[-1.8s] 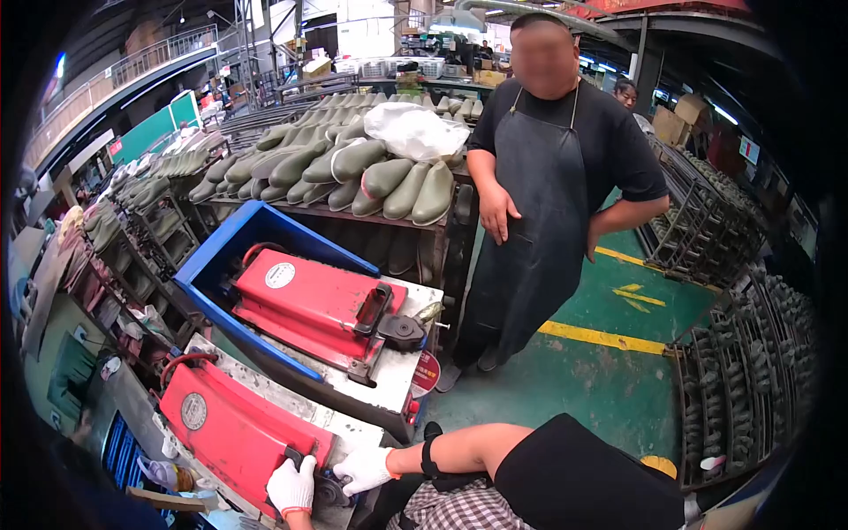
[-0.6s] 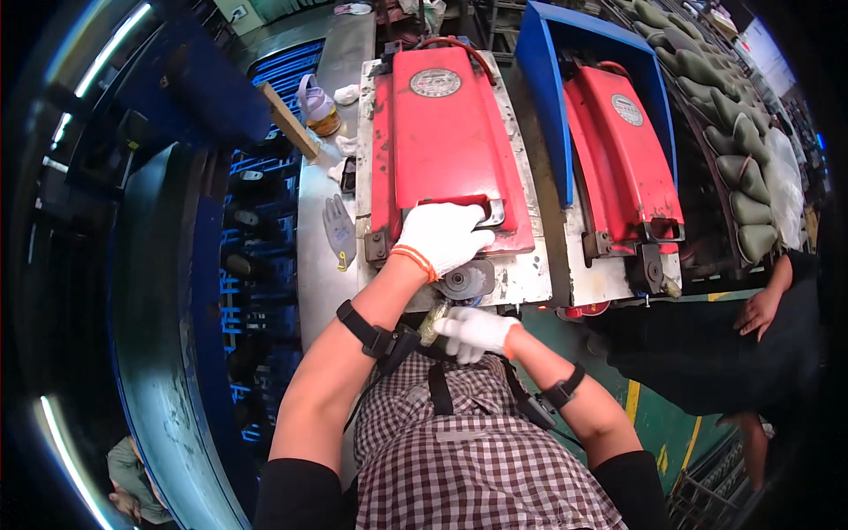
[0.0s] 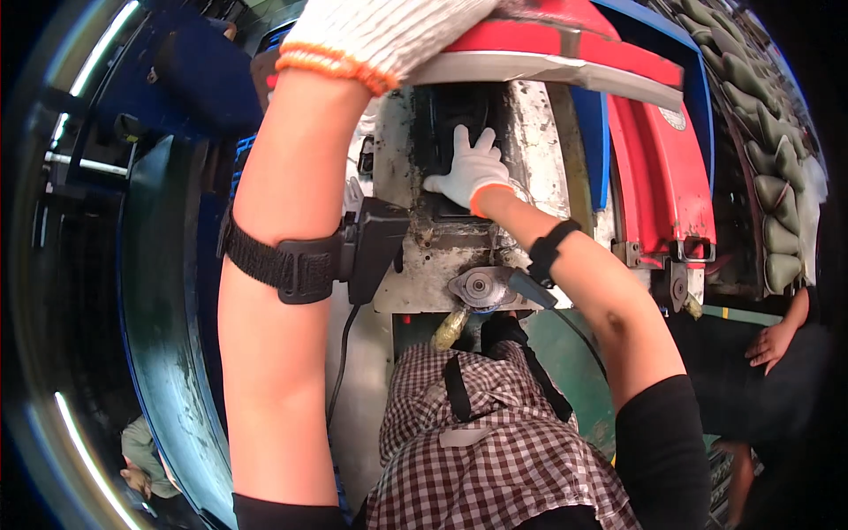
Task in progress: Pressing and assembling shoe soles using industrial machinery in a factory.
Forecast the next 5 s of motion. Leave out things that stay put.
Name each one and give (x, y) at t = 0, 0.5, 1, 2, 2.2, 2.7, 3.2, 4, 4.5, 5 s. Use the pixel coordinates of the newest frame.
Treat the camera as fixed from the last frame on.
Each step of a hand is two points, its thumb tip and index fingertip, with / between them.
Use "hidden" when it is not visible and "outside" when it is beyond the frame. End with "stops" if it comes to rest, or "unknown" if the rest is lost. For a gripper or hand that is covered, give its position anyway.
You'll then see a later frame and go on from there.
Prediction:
red press lid with grey round label: (550, 42) (458, 20) (458, 20) (458, 20) (458, 20) (458, 20) (528, 34) (473, 130) stops
locking lever with brass-colored handle: (450, 327) (450, 327) (450, 327) (450, 327) (450, 327) (450, 327) (450, 327) (448, 329) (509, 312) (519, 312)
black leather shoe on last: (460, 132) (422, 228) (293, 293) (260, 276) (260, 276) (260, 276) hidden hidden hidden hidden
black leather shoe on last: hidden hidden hidden (263, 336) (283, 329) (405, 224) (465, 135) hidden hidden hidden
left hand: outside (391, 278)/(415, 238) (280, 276)/(284, 281) (258, 340)/(263, 331) (284, 344)/(287, 330) (383, 277)/(352, 217) outside (502, 246)/(482, 237) (493, 245)/(475, 234) (407, 390)/(405, 380)
right hand: (436, 186)/(468, 127) (461, 262)/(455, 207) (464, 285)/(459, 264) (450, 283)/(452, 270) (454, 282)/(458, 272) (439, 275)/(444, 206) (446, 169)/(479, 131) (474, 331)/(462, 318) (499, 316)/(502, 322) (570, 411)/(571, 415)

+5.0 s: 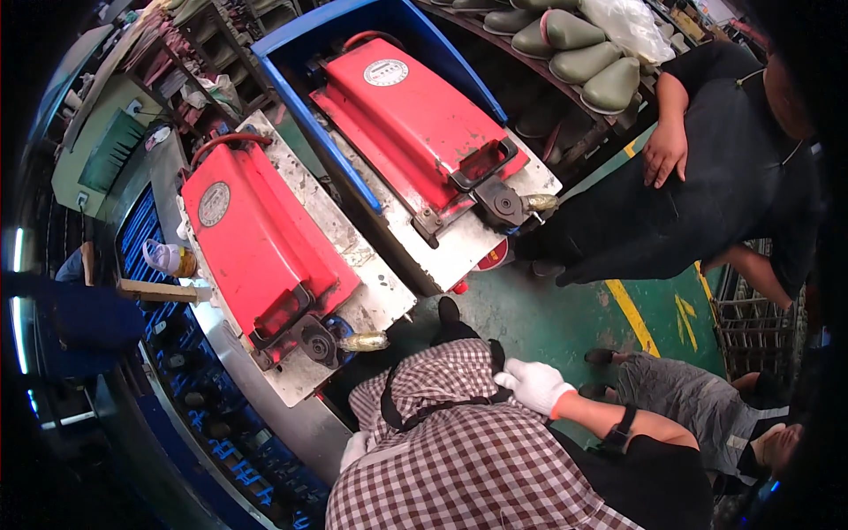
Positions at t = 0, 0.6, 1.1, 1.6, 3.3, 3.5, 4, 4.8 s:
locking lever with tape-wrapped handle: (539, 203) (539, 203) (533, 204) (532, 207) (514, 246) stops
black leather shoe on last: hidden hidden hidden hidden (276, 330) (260, 426) (251, 466) hidden
left hand: (370, 444)/(365, 437) (367, 432)/(364, 427) (421, 421)/(423, 411) (438, 279)/(437, 258) (297, 383)/(290, 332) (277, 443)/(273, 433) (236, 441)/(247, 443) (261, 505)/(263, 493)
right hand: (492, 376)/(507, 374) (519, 322)/(529, 320) (527, 209)/(529, 197) (522, 216)/(524, 203) (337, 353)/(299, 304) (340, 355)/(310, 328) (363, 328)/(338, 323) (343, 335)/(317, 329)

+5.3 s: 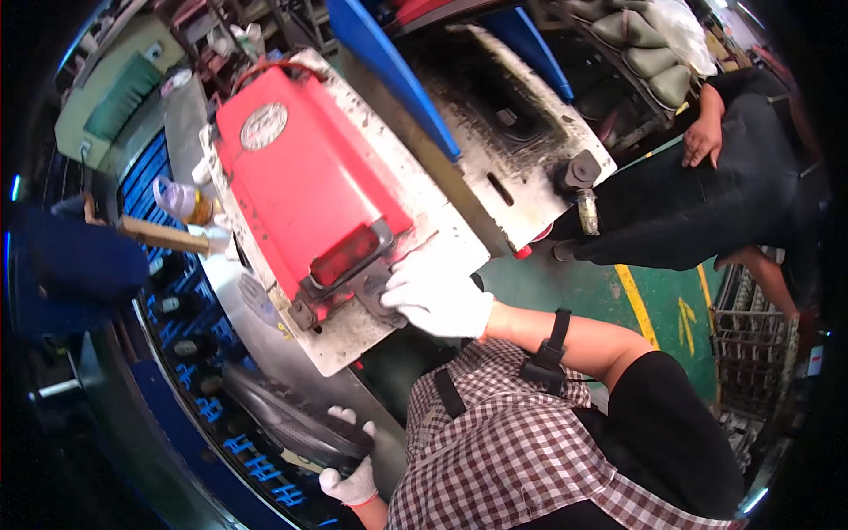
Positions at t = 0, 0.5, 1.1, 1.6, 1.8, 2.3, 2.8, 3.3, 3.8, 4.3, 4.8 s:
red press lid with white round label: (431, 9) (431, 9) outside (583, 27) (509, 31) (494, 75) stops
locking lever with tape-wrapped handle: (587, 212) (587, 212) (587, 212) (587, 212) (587, 212) (581, 225) (602, 196) (601, 175) (601, 175) hidden hidden
black leather shoe on last: (299, 419) (517, 158) (487, 89) hidden hidden hidden hidden hidden hidden hidden hidden
left hand: (330, 471)/(317, 416) (483, 225)/(445, 180) outside outside (589, 68)/(590, 41) (551, 166)/(562, 140) (557, 173)/(552, 164) (434, 205)/(428, 195) (405, 260)/(364, 285) (402, 258)/(371, 270) (394, 255)/(368, 262)
right hand: (405, 309)/(391, 297) (546, 181)/(529, 136) (492, 112)/(497, 76) (502, 113)/(503, 88) (566, 130)/(564, 119) (578, 221)/(566, 223) (607, 176)/(610, 168) (587, 161)/(585, 160) (581, 160)/(579, 161) (578, 158)/(578, 163) (577, 150)/(576, 157)

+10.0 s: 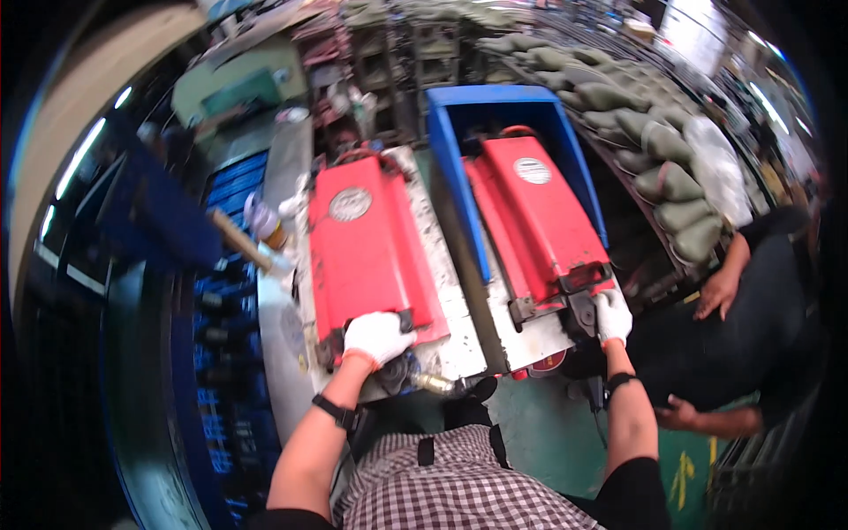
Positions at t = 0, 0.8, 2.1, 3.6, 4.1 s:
red press lid with grey round label: (367, 249) (365, 260) (333, 233) stops
locking lever with brass-colored handle: (433, 383) (395, 414) (381, 414) stops
black leather shoe on last: hidden hidden hidden (272, 473) (330, 348)
left hand: (417, 336)/(395, 335) (411, 338)/(393, 338) (317, 378)/(334, 362) (262, 477)/(268, 470) (323, 365)/(338, 351)
right hand: (602, 295)/(604, 292) (381, 408)/(400, 424) (354, 376)/(347, 347) (380, 370)/(379, 360) (348, 354)/(349, 324)

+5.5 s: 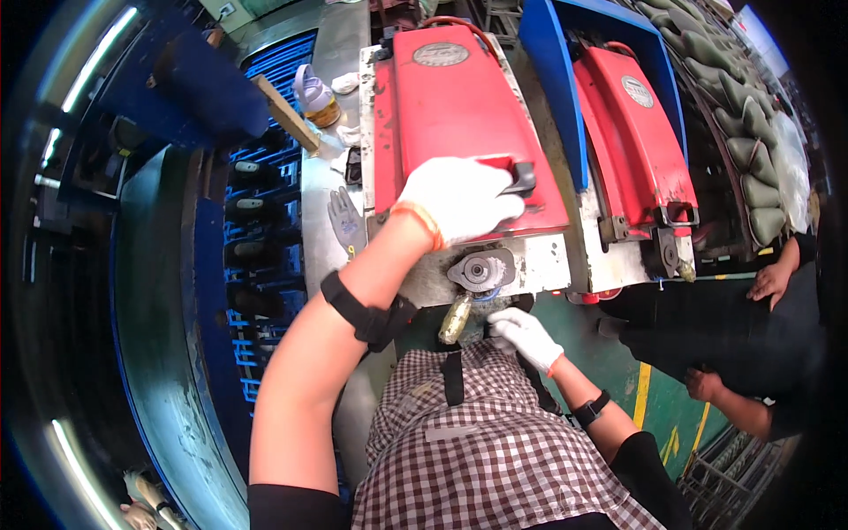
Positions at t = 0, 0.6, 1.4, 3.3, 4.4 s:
red press lid with grey round label: (457, 119) (457, 132) (448, 140) stops
locking lever with brass-colored handle: (456, 319) (479, 326) hidden hidden hidden
locking lever with tape-wrapped handle: (686, 265) (686, 265) (677, 274) (657, 288) (657, 288)
left hand: (515, 204)/(491, 199) (501, 235)/(479, 228) (602, 241)/(607, 220) (370, 330)/(368, 300) (271, 410)/(258, 404)
right hand: (498, 323)/(490, 318) (480, 309)/(463, 310) (673, 268)/(671, 270) (512, 277)/(512, 234) (504, 287)/(504, 260)

